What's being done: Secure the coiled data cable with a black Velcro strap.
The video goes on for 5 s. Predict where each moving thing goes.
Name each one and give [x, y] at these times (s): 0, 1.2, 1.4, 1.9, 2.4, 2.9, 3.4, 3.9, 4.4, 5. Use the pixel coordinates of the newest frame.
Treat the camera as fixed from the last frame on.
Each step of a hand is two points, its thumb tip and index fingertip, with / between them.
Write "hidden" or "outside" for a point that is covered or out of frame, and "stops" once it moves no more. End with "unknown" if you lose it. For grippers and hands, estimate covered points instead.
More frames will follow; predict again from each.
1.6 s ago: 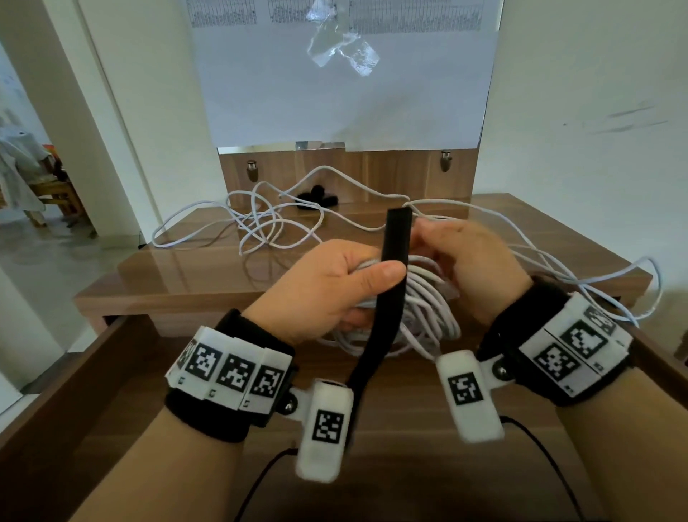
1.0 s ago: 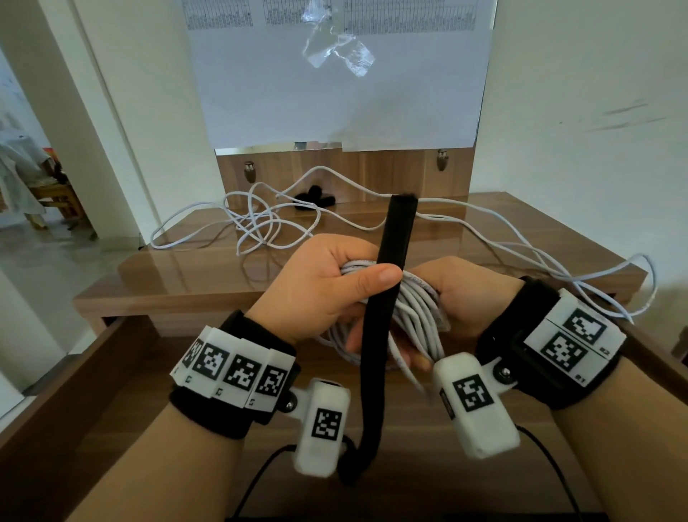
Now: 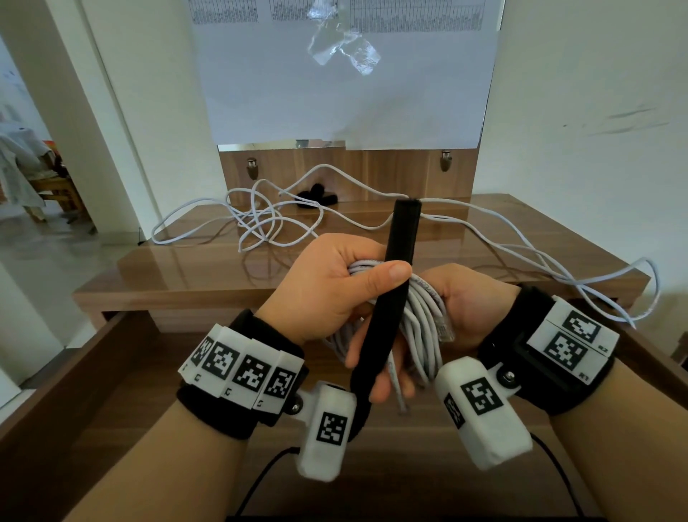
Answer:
coiled white data cable: [396, 314] [383, 284] [383, 295] [363, 286] [360, 266] [364, 271] [389, 304] [388, 323] [385, 279] [372, 297]
black Velcro strap: [387, 307] [369, 236] [380, 245] [354, 220] [349, 251] [353, 253] [380, 271] [392, 282] [365, 234] [371, 251]
left hand: [412, 262]/[398, 289] [368, 222]/[378, 245] [377, 241]/[380, 264] [322, 206]/[341, 245] [325, 205]/[344, 229] [330, 215]/[359, 233] [376, 232]/[388, 256] [387, 248]/[398, 275] [346, 211]/[369, 227] [360, 236]/[365, 254]
right hand: [380, 299]/[350, 352] [415, 231]/[390, 213] [437, 211]/[426, 184] [385, 249]/[368, 231] [366, 300]/[347, 307] [383, 290]/[364, 308] [396, 269]/[376, 271] [393, 303]/[380, 298] [415, 226]/[398, 249] [393, 230]/[406, 255]

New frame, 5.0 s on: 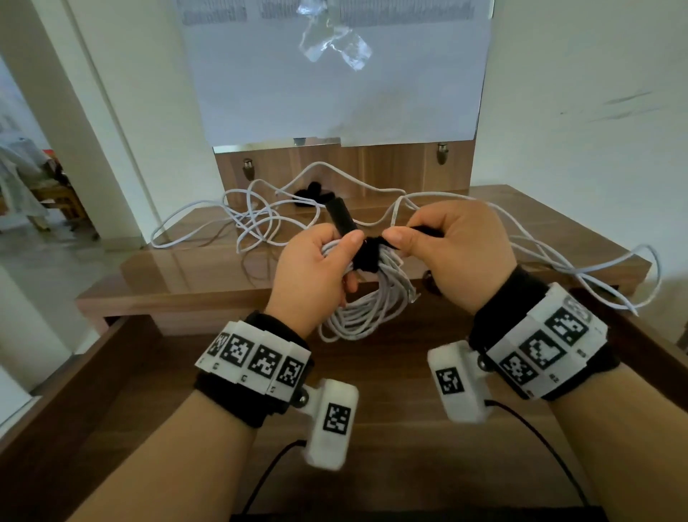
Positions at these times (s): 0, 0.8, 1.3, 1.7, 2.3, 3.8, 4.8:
coiled white data cable: [369, 293] [365, 267] [383, 289] [384, 301] [377, 289] [351, 275] [393, 325]
black Velcro strap: [365, 248] [350, 231] [375, 243] [381, 257] [376, 245] [347, 239] [408, 288]
left hand: [354, 232]/[361, 250] [327, 216]/[343, 239] [356, 223]/[371, 230] [365, 234]/[380, 242] [355, 225]/[365, 229] [329, 222]/[351, 239] [400, 265]/[415, 262]
right hand: [386, 225]/[401, 250] [352, 281]/[344, 292] [405, 228]/[413, 256] unknown

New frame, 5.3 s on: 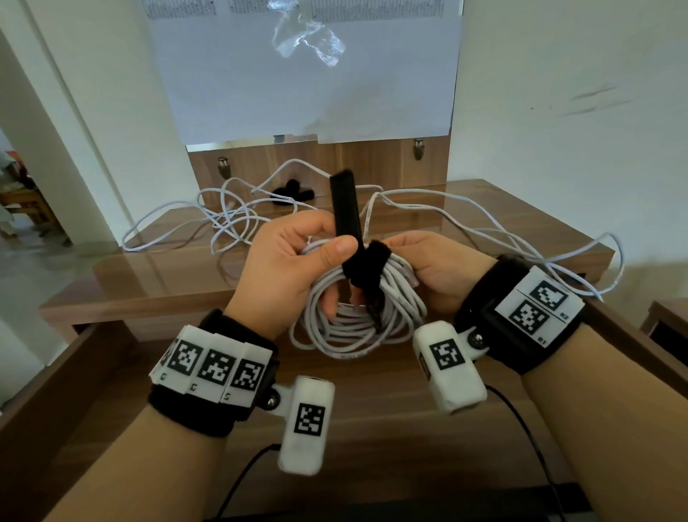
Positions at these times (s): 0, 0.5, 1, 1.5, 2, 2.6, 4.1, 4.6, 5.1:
coiled white data cable: [358, 301] [347, 318] [352, 302] [355, 298] [356, 290] [349, 282] [359, 275] [363, 274] [354, 267]
black Velcro strap: [364, 262] [364, 273] [348, 248] [343, 242] [342, 235] [328, 226] [333, 223] [339, 229] [333, 234]
left hand: [354, 234]/[354, 244] [353, 252]/[363, 245] [332, 226]/[338, 234] [325, 224]/[331, 237] [322, 221]/[329, 232] [336, 236]/[330, 218] [333, 212]/[353, 221] [330, 213]/[346, 230] [317, 211]/[333, 230]
right hand: [368, 252]/[347, 272] [359, 224]/[360, 254] [360, 230]/[350, 232] [350, 235]/[347, 237] [355, 236]/[353, 229] [379, 237]/[338, 228] [358, 235]/[360, 230] unknown

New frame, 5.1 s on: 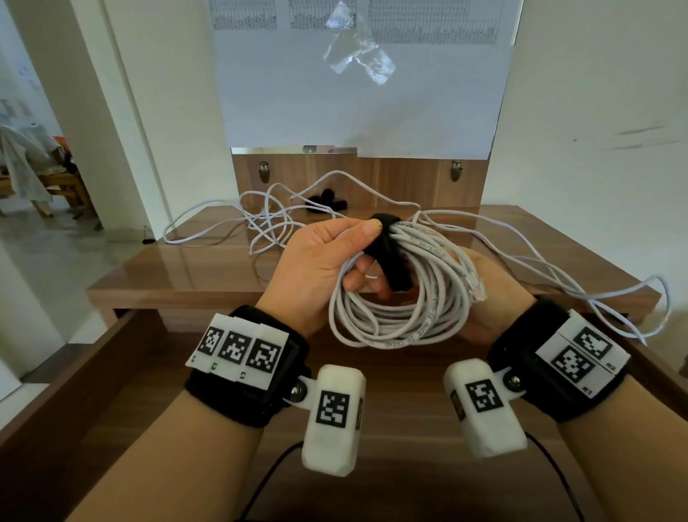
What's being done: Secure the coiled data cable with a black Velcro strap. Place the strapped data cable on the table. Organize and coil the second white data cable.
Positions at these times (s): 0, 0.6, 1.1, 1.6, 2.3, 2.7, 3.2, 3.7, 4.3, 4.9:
coiled white data cable: [404, 284] [394, 285] [410, 314] [404, 309] [404, 271] [321, 264] [200, 255] [204, 256] [197, 257] [197, 257]
black Velcro strap: [387, 250] [385, 242] [405, 270] [405, 264] [401, 233] [306, 230] [161, 244] [168, 247] stops
long loose white data cable: [320, 211] [320, 211] [320, 211] [320, 211] [320, 211] [320, 211] [320, 211] [320, 211] [320, 211] [373, 229]
left hand: [370, 225]/[385, 245] [379, 234]/[382, 227] [397, 256]/[400, 264] [410, 273]/[402, 248] [369, 252]/[371, 253] [280, 252]/[282, 265] [177, 244]/[172, 255] [166, 241]/[172, 252] [362, 236]/[366, 217] [363, 258]/[385, 259]
right hand: [428, 257]/[401, 260] [401, 290]/[383, 261] [405, 256]/[404, 269] [402, 249]/[405, 271] [414, 257]/[415, 260] [358, 253]/[363, 244] [203, 261]/[220, 244] [259, 246]/[254, 255] [556, 209]/[541, 204] [449, 268]/[444, 254]

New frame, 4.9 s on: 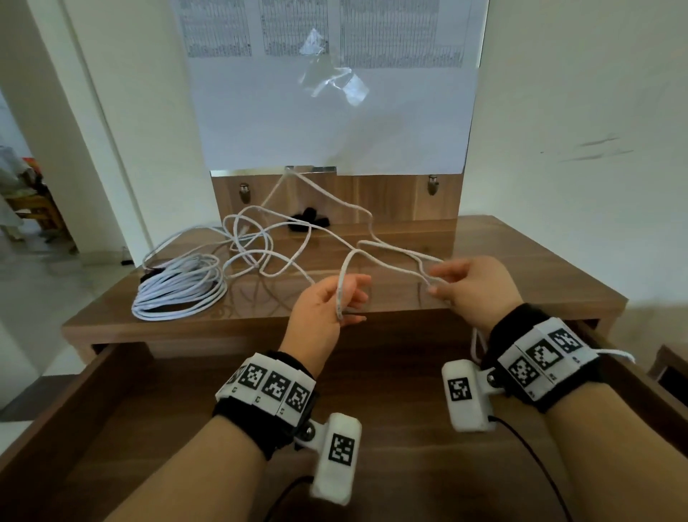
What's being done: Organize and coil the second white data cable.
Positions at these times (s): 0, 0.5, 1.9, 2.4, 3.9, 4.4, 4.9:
long loose white data cable: [355, 250] [371, 269] [382, 274] [393, 300] [371, 270] [366, 279] [357, 293]
left hand: [347, 280]/[368, 280] [343, 282]/[335, 321] [321, 273]/[322, 260] [412, 355]/[413, 374] [304, 266]/[290, 251] [353, 254]/[359, 241] [301, 252]/[316, 245]
right hand: [430, 286]/[425, 272] [485, 248]/[485, 240] [394, 308]/[396, 331] [439, 228]/[427, 218] [397, 196]/[405, 230] [357, 277]/[339, 284] [366, 294]/[371, 305]

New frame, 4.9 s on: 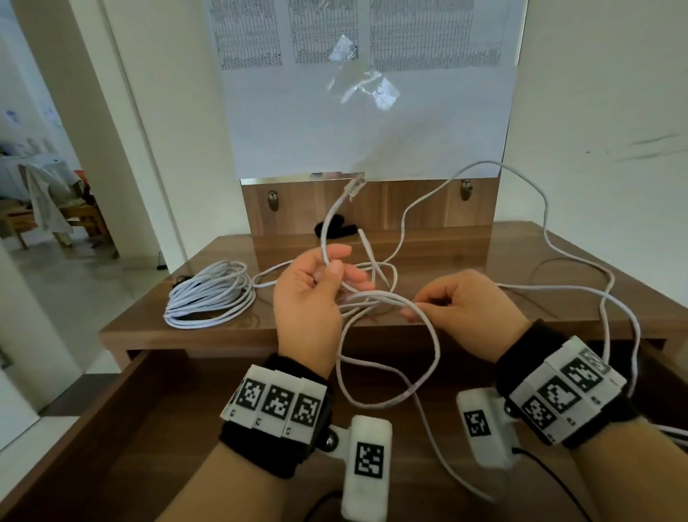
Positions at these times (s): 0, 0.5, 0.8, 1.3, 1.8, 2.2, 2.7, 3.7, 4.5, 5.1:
long loose white data cable: [387, 303] [417, 290] [485, 250] [545, 186] [562, 171] [535, 221] [547, 225] [587, 263] [540, 291] [607, 152]
left hand: [331, 262]/[346, 254] [369, 229]/[390, 230] [487, 162]/[516, 115] [603, 54]/outside [418, 145]/[392, 133] [552, 7]/[545, 53] [512, 210]/[516, 244] [558, 133]/[598, 125] [559, 329]/[558, 348] [592, 114]/[584, 108]
right hand: [399, 306]/[404, 318] [424, 252]/[403, 254] [481, 113]/[455, 190] outside/[546, 23] unknown

